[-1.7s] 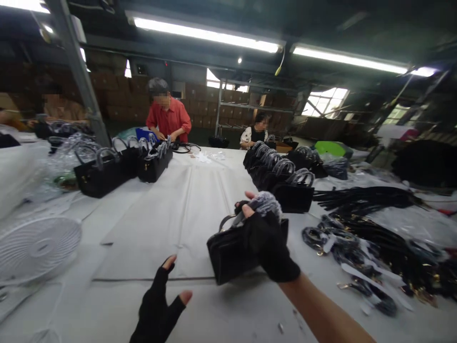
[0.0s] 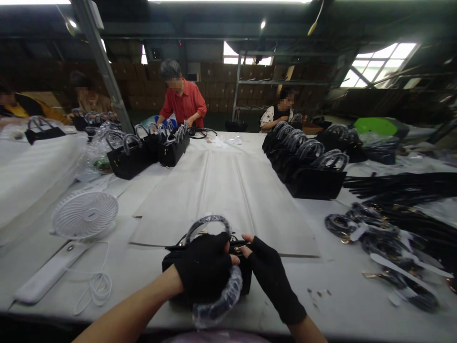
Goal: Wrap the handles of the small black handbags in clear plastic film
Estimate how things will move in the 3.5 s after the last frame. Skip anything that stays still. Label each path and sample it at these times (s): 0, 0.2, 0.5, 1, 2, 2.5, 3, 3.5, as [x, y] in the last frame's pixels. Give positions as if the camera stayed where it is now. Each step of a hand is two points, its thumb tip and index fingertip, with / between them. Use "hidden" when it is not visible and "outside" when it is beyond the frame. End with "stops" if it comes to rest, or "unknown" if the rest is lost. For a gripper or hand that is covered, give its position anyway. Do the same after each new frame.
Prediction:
small black handbag: [207, 270] [206, 269] [206, 265] [198, 273] [179, 270] [199, 254] [194, 259] [195, 262]
left hand: [233, 254]/[223, 255] [236, 254]/[227, 255] [239, 254]/[237, 256] [225, 243]/[224, 246] [191, 299]/[190, 270] [190, 277]/[181, 269] [178, 264]/[180, 256] [186, 251]/[190, 243]
right hand: [245, 245]/[243, 238] [244, 245]/[240, 239] [248, 250]/[243, 232] [222, 261]/[217, 274] [205, 255]/[209, 272] [208, 245]/[199, 252] [205, 272]/[212, 292] unknown

